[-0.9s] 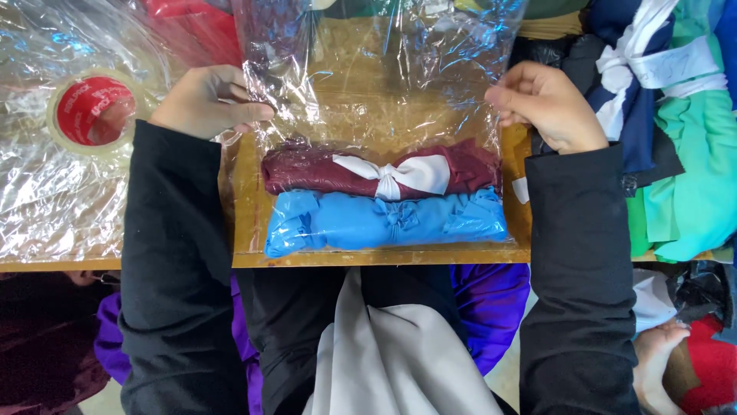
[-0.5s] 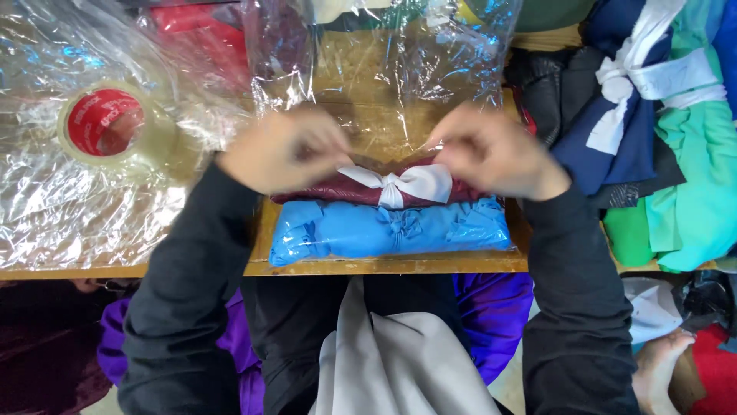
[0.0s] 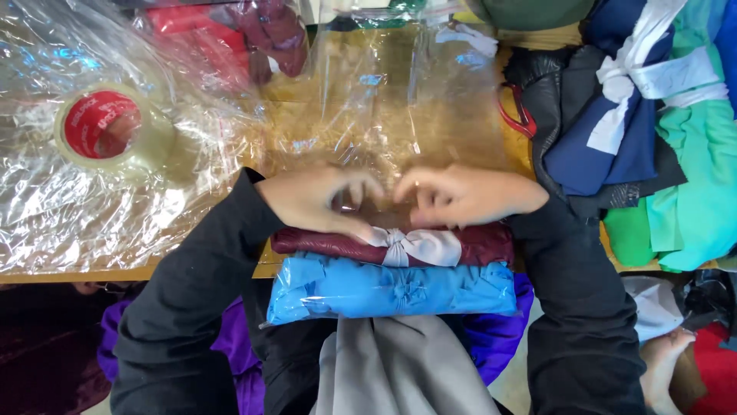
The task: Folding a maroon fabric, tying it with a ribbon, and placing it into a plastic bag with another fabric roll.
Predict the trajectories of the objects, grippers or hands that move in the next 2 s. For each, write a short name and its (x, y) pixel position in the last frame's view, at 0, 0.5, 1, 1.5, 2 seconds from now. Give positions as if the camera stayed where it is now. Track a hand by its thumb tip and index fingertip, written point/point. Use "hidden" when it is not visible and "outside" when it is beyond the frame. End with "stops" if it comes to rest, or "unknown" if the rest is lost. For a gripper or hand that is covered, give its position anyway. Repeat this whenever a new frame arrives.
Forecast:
left hand: (375, 222)/(378, 192) (339, 126)/(319, 112) (291, 86)/(283, 72) (271, 85)/(274, 83) (280, 81)/(274, 63)
right hand: (413, 209)/(405, 190) (444, 117)/(444, 87) (502, 88)/(505, 69) (488, 86)/(499, 81) (504, 76)/(505, 63)

